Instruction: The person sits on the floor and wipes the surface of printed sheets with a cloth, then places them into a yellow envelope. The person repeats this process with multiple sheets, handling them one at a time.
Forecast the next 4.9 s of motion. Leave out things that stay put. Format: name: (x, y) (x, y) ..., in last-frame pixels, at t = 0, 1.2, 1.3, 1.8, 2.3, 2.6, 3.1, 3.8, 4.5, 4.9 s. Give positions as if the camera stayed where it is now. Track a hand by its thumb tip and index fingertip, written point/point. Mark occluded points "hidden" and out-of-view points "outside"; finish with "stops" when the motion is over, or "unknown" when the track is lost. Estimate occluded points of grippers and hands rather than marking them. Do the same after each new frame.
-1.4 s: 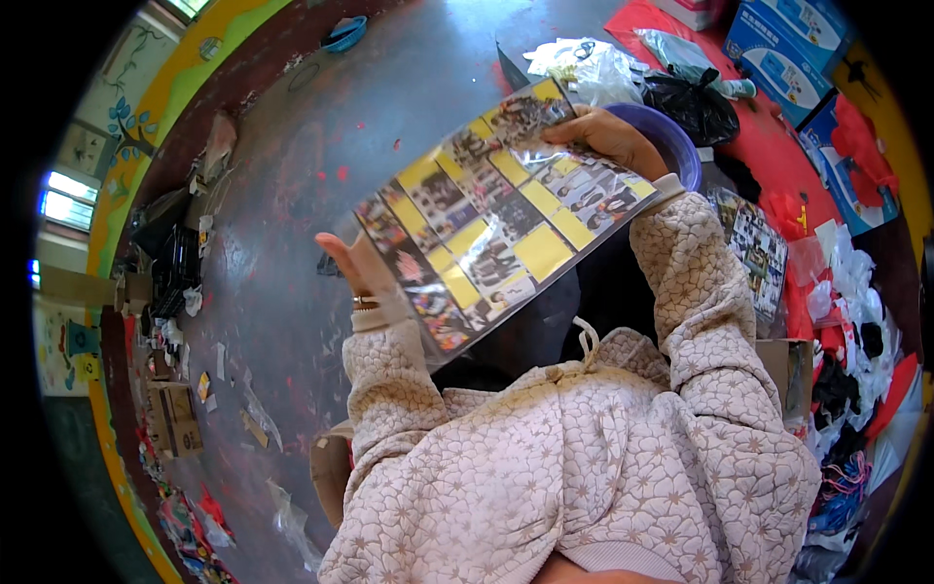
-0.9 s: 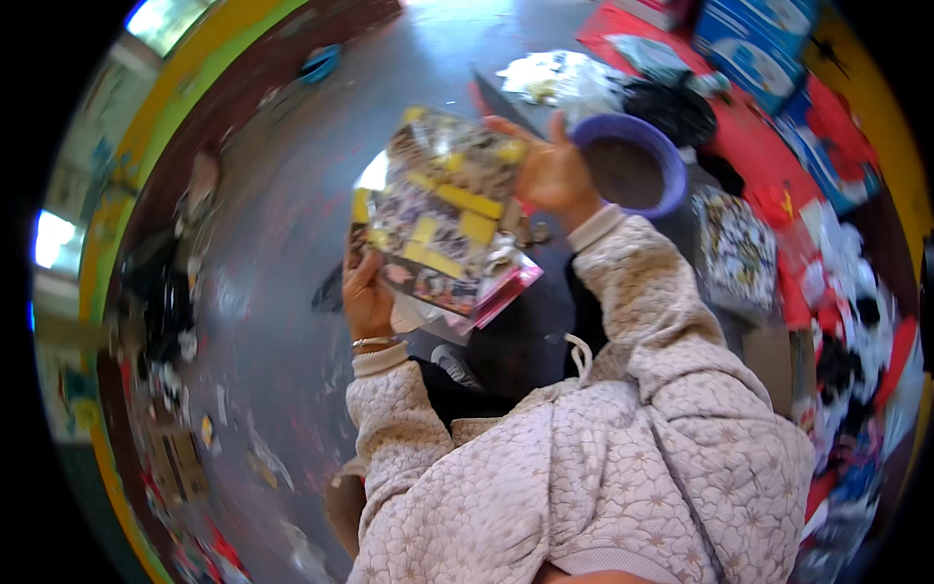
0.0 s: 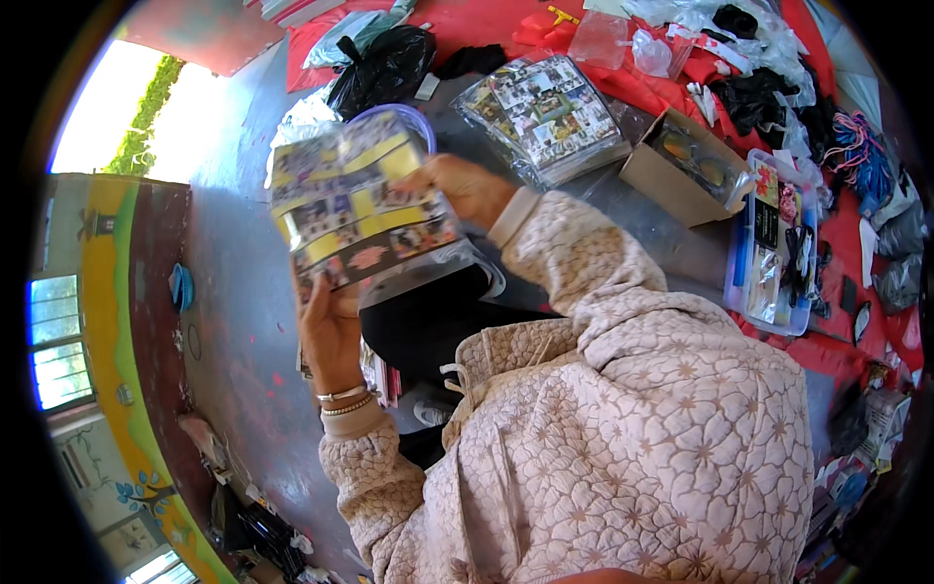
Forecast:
yellow photo-collage sheet in clear sleeve: (365, 207) (543, 111) (542, 110) (548, 108) (454, 178) stops
black-bordered photo-collage sheet in clear sleeve: hidden (344, 351) (344, 351) (344, 351) (344, 351) (344, 351) (344, 351) (344, 351) (343, 356) (299, 361)
crumpled off-white wiping cloth: (358, 337) (358, 337) (358, 337) (358, 337) (358, 337) (358, 337) (346, 311) (381, 348) (385, 327) (290, 342)
left hand: (319, 280)/(305, 247) (295, 388)/(291, 363) (293, 390)/(290, 366) (295, 410)/(292, 388) (304, 431)/(302, 425) (291, 447)/(288, 444) (290, 462)/(284, 453) (291, 459)/(284, 449) (292, 458)/(282, 446) (288, 444)/(293, 428)
right hand: (394, 183)/(381, 180) (579, 102)/(592, 93) (581, 96)/(590, 89) (591, 91)/(597, 89) (386, 82)/(385, 83) (334, 336)/(327, 329) (344, 313)/(338, 301) (389, 352)/(389, 346) (373, 339)/(377, 338) (272, 343)/(272, 337)

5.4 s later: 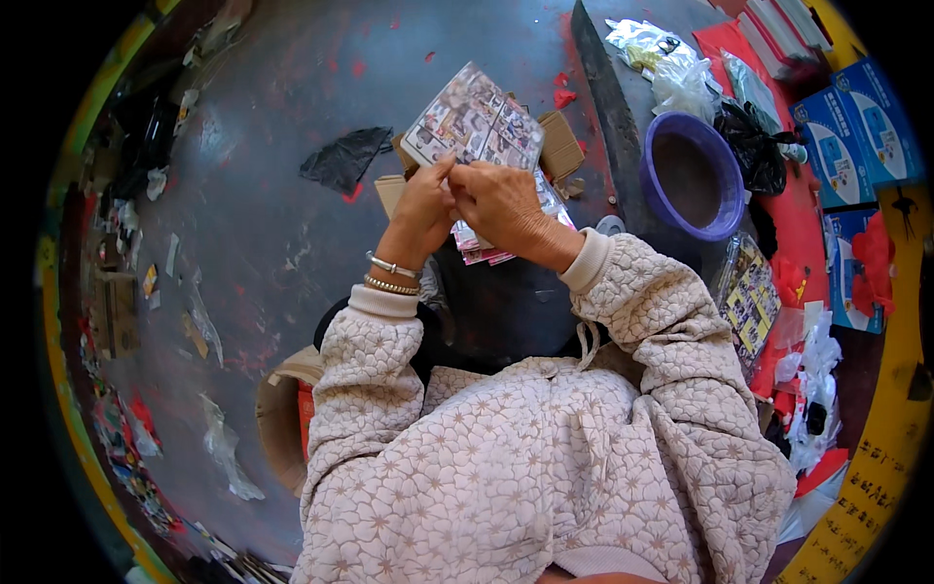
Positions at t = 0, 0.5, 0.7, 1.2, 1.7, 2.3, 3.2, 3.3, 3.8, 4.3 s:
black-bordered photo-collage sheet in clear sleeve: (474, 128) (478, 207) (472, 194) (461, 151) (413, 142) (514, 93) (524, 111) (503, 114) (463, 183) (462, 185)
crumpled off-white wiping cloth: (530, 122) (457, 110) (455, 109) (413, 164) (555, 225) (586, 188) (577, 174) (573, 176) (505, 203) (532, 180)
left hand: (449, 155)/(471, 153) (417, 140)/(460, 121) (393, 137)/(447, 121) (372, 131)/(416, 114) (319, 135)/(356, 109) (344, 155)/(432, 115) (447, 150)/(467, 148) (449, 153)/(466, 144) (471, 213)/(474, 206) (449, 208)/(459, 203)
right hand: (456, 193)/(460, 189) (465, 111)/(467, 100) (450, 146)/(447, 133) (432, 212)/(415, 201) (559, 162)/(522, 192) (580, 130)/(563, 127) (575, 117)/(568, 118) (579, 117)/(561, 120) (501, 179)/(501, 174) (524, 171)/(526, 170)

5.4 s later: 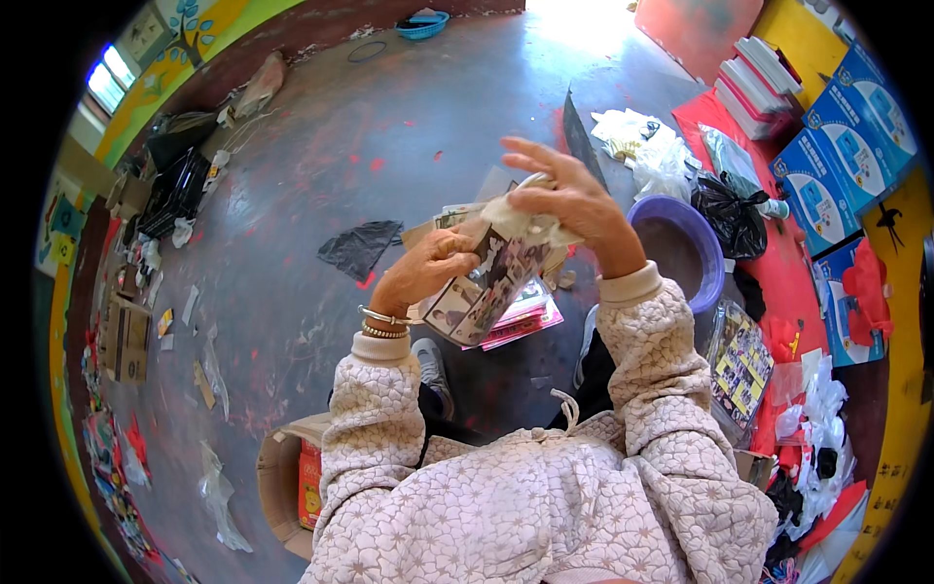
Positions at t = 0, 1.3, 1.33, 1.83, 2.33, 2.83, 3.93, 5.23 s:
black-bordered photo-collage sheet in clear sleeve: (496, 270) (501, 289) (502, 285) (499, 247) (489, 256) (509, 284) (483, 253) (500, 244)
crumpled off-white wiping cloth: (525, 215) (516, 221) (517, 218) (531, 186) (625, 178) (511, 232) (584, 184) (592, 188)
left hand: (479, 263)/(477, 269) (474, 268)/(477, 269) (470, 261)/(474, 262) (441, 207)/(443, 216) (440, 212)/(436, 221) (491, 246)/(489, 241) (455, 212)/(455, 215) (399, 203)/(435, 187)
right hand: (514, 197)/(508, 151) (525, 231)/(510, 220) (528, 225)/(516, 213) (541, 197)/(545, 183) (631, 148)/(626, 140) (500, 208)/(494, 213) (589, 169)/(587, 159) (604, 153)/(595, 162)

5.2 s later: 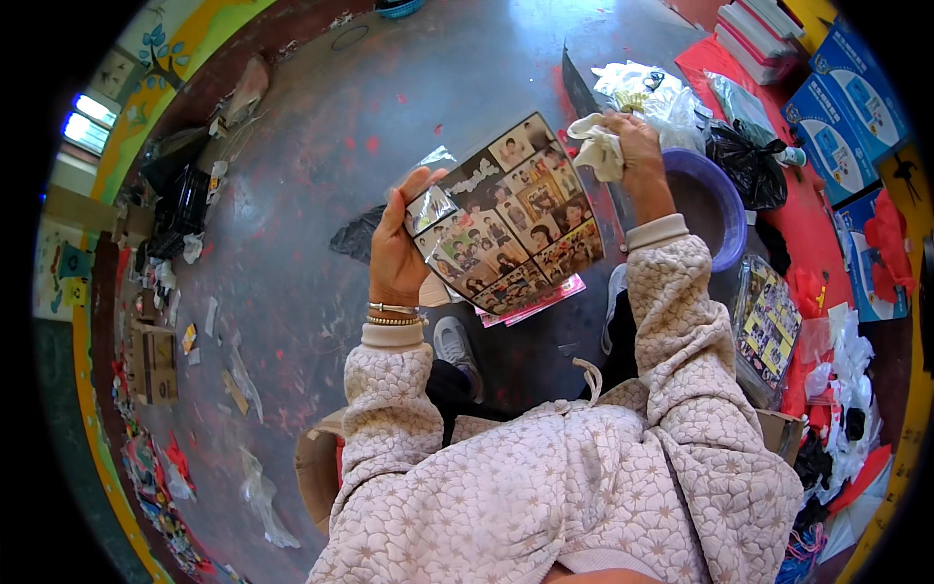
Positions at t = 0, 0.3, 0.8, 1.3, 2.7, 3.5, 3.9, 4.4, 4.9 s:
black-bordered photo-collage sheet in clear sleeve: (504, 219) (495, 213) (522, 257) (509, 269) (487, 279) (490, 223) (507, 261) (495, 239) (504, 246)
crumpled off-white wiping cloth: (597, 146) (598, 184) (572, 222) (556, 195) (578, 234) (573, 149) (524, 151) (653, 114) (647, 118)
left hand: (390, 191)/(426, 169) (396, 190)/(431, 169) (488, 230)/(490, 194) (484, 243)/(504, 219) (362, 207)/(430, 206) (457, 234)/(468, 204) (466, 251)/(471, 210) (437, 264)/(432, 203) (449, 260)/(452, 201)
right hand: (604, 107)/(596, 118) (562, 147)/(546, 150) (527, 212)/(524, 199) (528, 163)/(532, 166) (538, 196)/(545, 208) (573, 121)/(566, 113) (540, 149)/(539, 141) (681, 96)/(678, 92) (674, 101)/(669, 96)

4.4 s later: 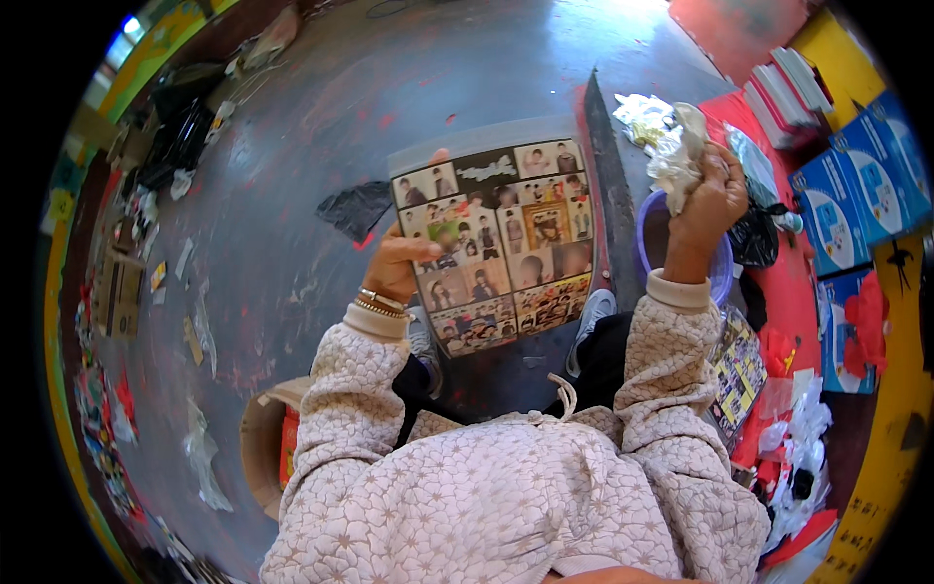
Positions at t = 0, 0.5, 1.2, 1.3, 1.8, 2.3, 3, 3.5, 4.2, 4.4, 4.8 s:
black-bordered photo-collage sheet in clear sleeve: (496, 241) (505, 250) (514, 256) (499, 264) (501, 253) (475, 213) (510, 231) (509, 225) (508, 227) (508, 241) (484, 222)
crumpled off-white wiping cloth: (679, 158) (673, 160) (436, 222) (516, 182) (458, 209) (609, 180) (584, 162) (556, 145) (539, 178) (547, 182) (598, 171)
left hand: (434, 253)/(441, 191) (447, 251)/(463, 193) (473, 252)/(487, 210) (459, 238)/(474, 201) (427, 182)/(476, 188) (384, 187)/(428, 174) (465, 236)/(475, 207) (474, 232)/(482, 198) (452, 237)/(462, 189) (456, 241)/(466, 194) (425, 237)/(438, 183)
right hand: (710, 148)/(708, 144) (703, 151)/(700, 145) (469, 214)/(472, 208) (526, 183)/(529, 180) (452, 224)/(454, 221) (620, 150)/(606, 155) (576, 154)/(570, 153) (575, 155)/(574, 135) (574, 149)/(554, 150) (562, 160)/(573, 143) (598, 164)/(597, 163)

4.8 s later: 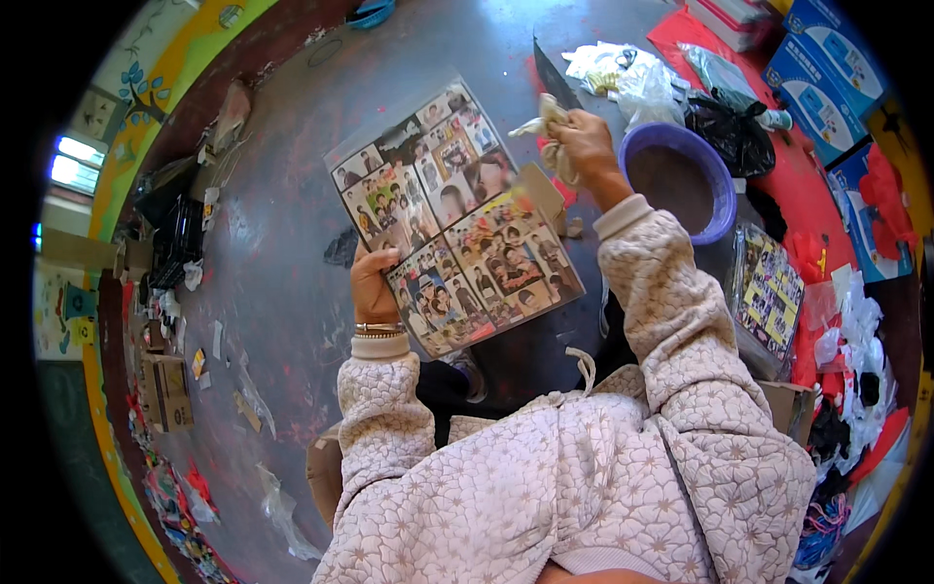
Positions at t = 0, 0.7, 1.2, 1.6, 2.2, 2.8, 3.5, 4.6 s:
black-bordered photo-collage sheet in clear sleeve: (450, 222) (473, 219) (481, 221) (454, 205) (438, 207) (454, 206) (460, 149) (402, 216)
crumpled off-white wiping cloth: (552, 134) hidden hidden (540, 115) (449, 278) (493, 219) (548, 150) (506, 157)
left hand: (399, 254)/(396, 202) (427, 242)/(415, 195) (413, 240)/(434, 213) (405, 222)/(421, 202) (373, 213)/(406, 193) (381, 212)/(411, 196) (357, 238)/(404, 196) (363, 256)/(366, 233)
right hand: (548, 127)/(548, 126) (501, 149)/(495, 152) (498, 136)/(498, 143) (544, 90)/(540, 94) (466, 262)/(453, 258) (494, 161)/(479, 162) (524, 118)/(525, 121) (505, 156)/(506, 150)

